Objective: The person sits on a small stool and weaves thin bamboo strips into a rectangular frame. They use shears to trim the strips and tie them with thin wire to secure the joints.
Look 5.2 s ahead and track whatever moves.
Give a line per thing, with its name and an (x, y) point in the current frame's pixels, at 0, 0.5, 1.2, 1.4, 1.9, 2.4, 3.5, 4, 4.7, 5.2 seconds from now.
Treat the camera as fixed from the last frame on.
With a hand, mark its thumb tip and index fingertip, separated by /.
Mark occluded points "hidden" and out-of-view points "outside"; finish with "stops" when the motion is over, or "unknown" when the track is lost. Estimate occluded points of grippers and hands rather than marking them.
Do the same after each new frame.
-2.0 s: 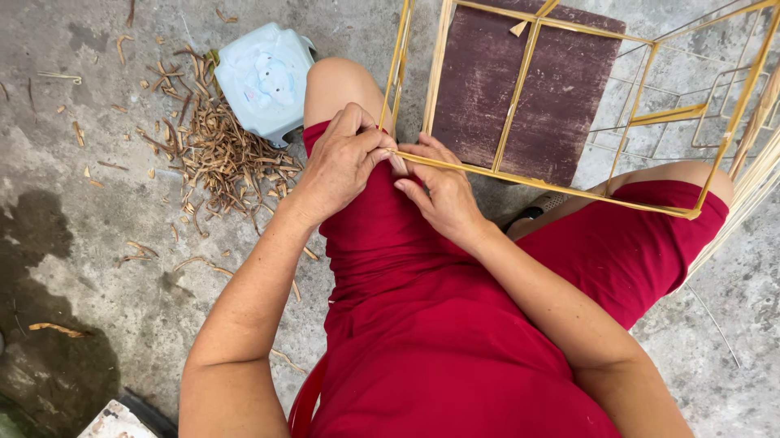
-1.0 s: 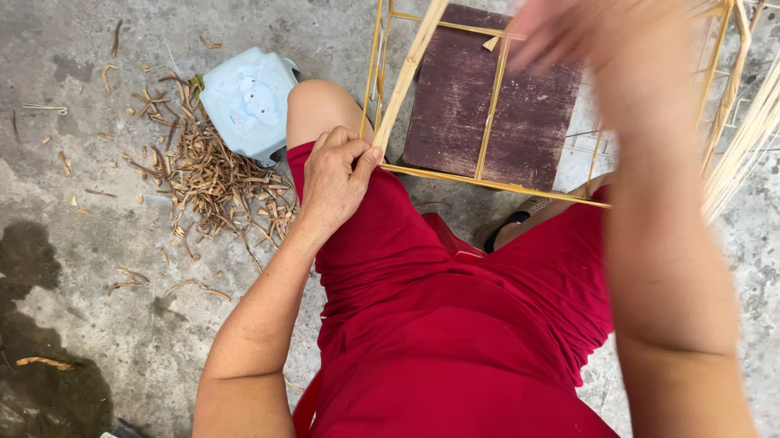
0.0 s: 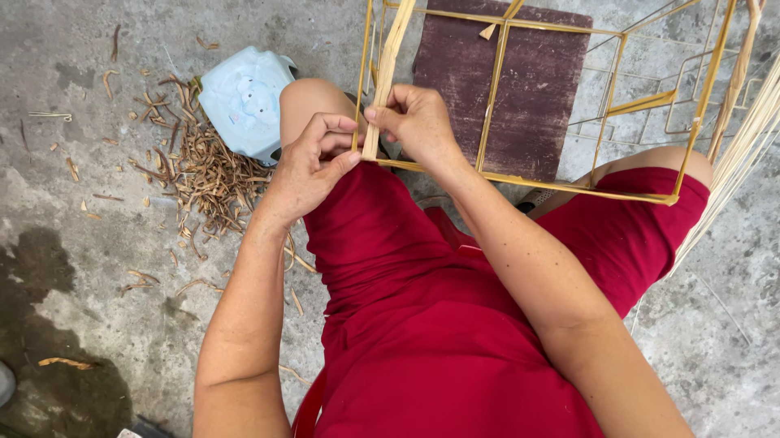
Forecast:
yellow wrapped rectangular wire frame: (542, 71) (510, 80) (501, 74) (500, 74) (496, 74) (502, 74) (537, 97) (539, 98) (540, 96) (545, 92)
flat tan weaving strip: (392, 55) (400, 21) outside outside (394, 4) (393, 9) (386, 84) (384, 87) (370, 80) (394, 74)
thin white bamboo stick: hidden hidden (758, 157) (766, 160) outside outside (415, 98) (394, 112) (390, 111) (403, 106)
left hand: (357, 157)/(349, 127) (356, 159)/(342, 137) (347, 160)/(344, 149) (345, 158)/(342, 148) (344, 159)/(341, 149) (347, 160)/(344, 151) (374, 154)/(366, 154) (373, 153)/(365, 152) (375, 148)/(362, 124) (380, 151)/(366, 91)
right hand: (369, 107)/(374, 112) (578, 32)/(571, 17) (756, 148)/(752, 156) (764, 157)/(756, 159) outside outside (436, 48)/(436, 57) (391, 111)/(395, 113) (426, 162)/(417, 176) (402, 133)/(388, 127)

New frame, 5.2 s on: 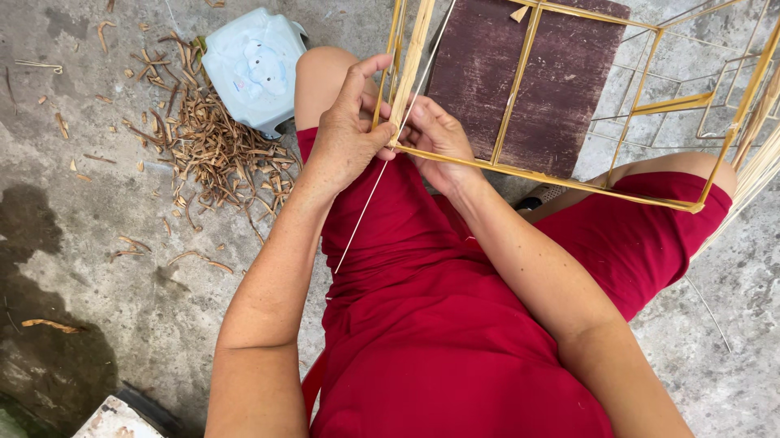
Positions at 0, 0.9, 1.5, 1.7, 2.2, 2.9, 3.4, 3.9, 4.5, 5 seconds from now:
yellow wrapped rectangular wire frame: (573, 75) (572, 75) (564, 76) (568, 75) (571, 70) (571, 75) (575, 72) (536, 59) (528, 54) (527, 53)
flat tan weaving strip: (417, 43) (424, 43) (439, 202) (465, 222) (464, 49) (431, 198) (441, 119) (454, 20) outside outside
thin white bamboo stick: (423, 79) (432, 79) (367, 89) (369, 81) (383, 81) (370, 87) (377, 82) (373, 180) (340, 57) (335, 48)
thin white bamboo stick: hidden hidden hidden hidden hidden hidden hidden hidden (761, 167) outside
left hand: (394, 125)/(385, 59) (398, 138)/(405, 141) (387, 131)/(394, 137) (391, 164)/(395, 139) (405, 130)/(389, 139) (388, 122)/(383, 117) (396, 139)/(397, 124) (401, 135)/(396, 147) (388, 133)/(385, 140) (387, 134)/(385, 140)
right hand: (418, 108)/(404, 101) (395, 136)/(393, 122) (432, 208)/(430, 224) (436, 174)/(418, 193) (446, 181)/(429, 179) (446, 218)/(437, 234) unknown

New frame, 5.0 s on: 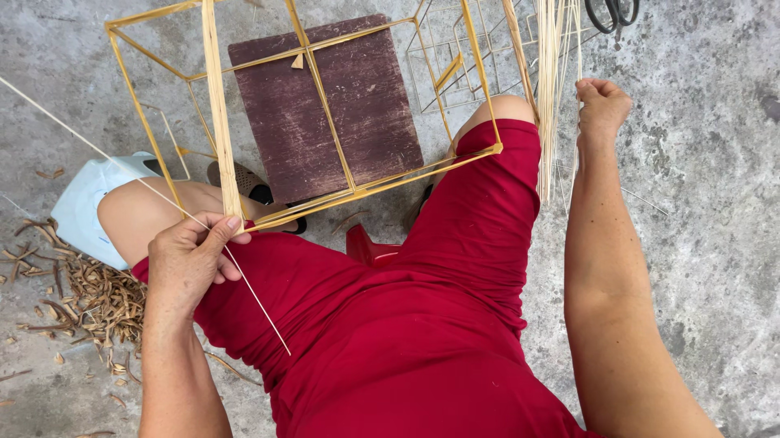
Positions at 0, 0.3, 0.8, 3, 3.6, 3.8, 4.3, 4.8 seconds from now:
yellow wrapped rectangular wire frame: (314, 92) (314, 93) (311, 95) hidden (310, 93) (310, 94) (310, 95) (348, 100)
flat tan weaving strip: (214, 85) (215, 85) (214, 84) hidden (214, 89) (214, 91) (217, 96) (232, 137)
thin white bamboo stick: (134, 178) (131, 175) (129, 177) hidden (124, 174) (124, 175) (128, 169) (205, 194)
thin white bamboo stick: (579, 73) (577, 70) (580, 66) (591, 52) (598, 38) (603, 34) (623, 17) (412, 50)
right hand: (578, 78)/(579, 76) (576, 73)/(577, 69) (580, 72)/(578, 66) (587, 46)/(587, 45) (598, 29)/(599, 29) (602, 20)/(602, 23) outside/(626, 1) outside

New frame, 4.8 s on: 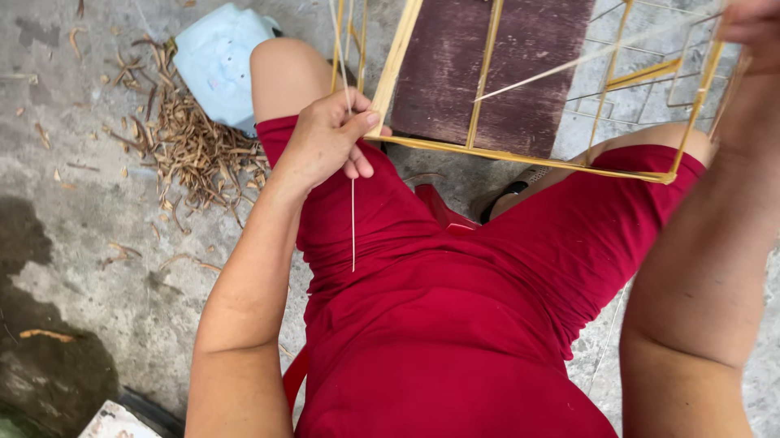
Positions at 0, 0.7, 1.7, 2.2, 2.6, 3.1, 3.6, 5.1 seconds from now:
flat tan weaving strip: (400, 43) (395, 52) (389, 56) (392, 50) (401, 51) (425, 193) (423, 48) (421, 186)
thin white bamboo stick: (346, 88) (346, 93) (341, 93) (345, 87) (346, 78) (345, 84) (347, 80) (336, 73)
thin white bamboo stick: (646, 34) (399, 80) (389, 92) (393, 84) (380, 80) (371, 82) (379, 80) (390, 72)
left hand: (372, 114)/(373, 119) (375, 112)/(374, 114) (375, 112)/(376, 105) (371, 119)/(388, 122) (377, 117)/(381, 131) (376, 146)/(380, 127) (389, 121)/(380, 134) (359, 109)/(357, 85)
right hand: outside (400, 79)/(403, 78) (396, 102)/(395, 97) (392, 137)/(391, 86) (387, 128)/(389, 128) (415, 179)/(406, 197) (429, 177)/(415, 187) (456, 207)/(439, 195)

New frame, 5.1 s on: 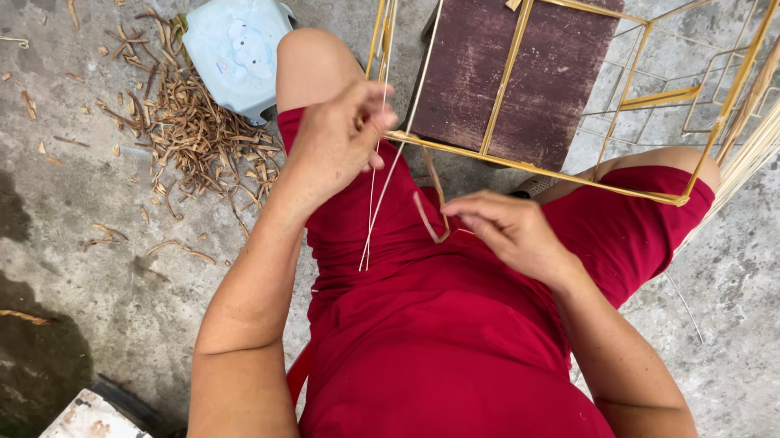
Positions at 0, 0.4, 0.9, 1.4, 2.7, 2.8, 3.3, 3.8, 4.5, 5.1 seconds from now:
flat tan weaving strip: (436, 195) (440, 185) (415, 85) (227, 149) (332, 241) (298, 239) (348, 239) (427, 250) (155, 233) (373, 314)
thin white bamboo stick: (385, 85) (385, 85) (385, 85) (385, 85) (385, 85) (385, 85) (385, 85) (385, 85) (434, 66) (672, 13)
thin white bamboo stick: (422, 79) (433, 79) (442, 66) (571, 68) (628, 151) (550, 156) (530, 106) (568, 102) (463, 84) (676, 91)
left hand: (387, 114)/(386, 88) (397, 130)/(403, 114) (414, 124)/(407, 108) (291, 189)/(304, 191) (417, 131)/(387, 138) (410, 126)/(387, 134) (408, 134)/(393, 132) (370, 113)/(366, 108) (137, 265)/(129, 263) (386, 318)/(398, 331)
right hand: (470, 218)/(454, 205) (419, 159)/(402, 128) (432, 99)/(423, 61) (644, 8)/(619, 18) outside (590, 29)/(537, 26) (495, 103)/(464, 104) (534, 100)/(506, 95) (425, 73)/(409, 84) outside/(728, 5)

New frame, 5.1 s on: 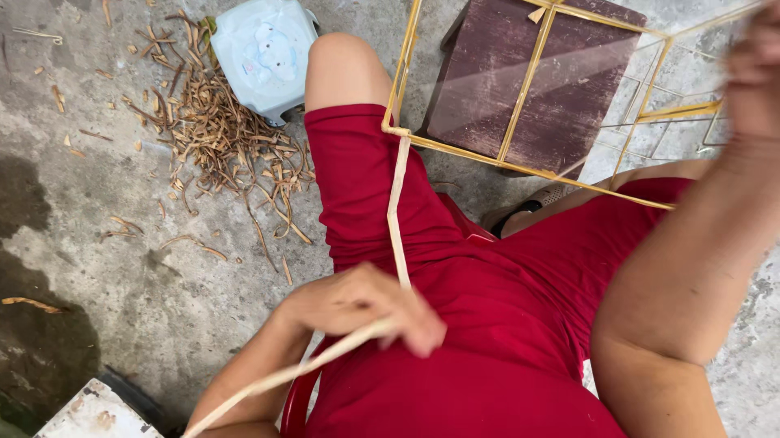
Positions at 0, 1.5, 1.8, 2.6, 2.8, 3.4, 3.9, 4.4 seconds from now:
flat tan weaving strip: (384, 322) (198, 140) (238, 190) (349, 159) (347, 165) (345, 185) (346, 185) (411, 133)
thin white bamboo stick: (695, 43) (648, 112) (658, 107) (645, 102) (643, 100) (651, 99) (650, 99) (643, 103)
thin white bamboo stick: (695, 116) (653, 135) (666, 133) (657, 126) (658, 125) (664, 123) (663, 125) (656, 127)
left hand: (399, 328)/(410, 341) (25, 139)/(82, 165) (220, 174)/(197, 179) (383, 119)/(389, 111) (389, 132)/(392, 116) (405, 117)/(407, 111) (416, 101)/(420, 96) (410, 139)/(399, 128)
right hand: outside/(749, 34) (668, 103)/(648, 126) (679, 98)/(663, 120) (663, 89)/(643, 108) (663, 91)/(643, 107) (671, 87)/(649, 104) (668, 89)/(645, 104) (664, 91)/(640, 102)

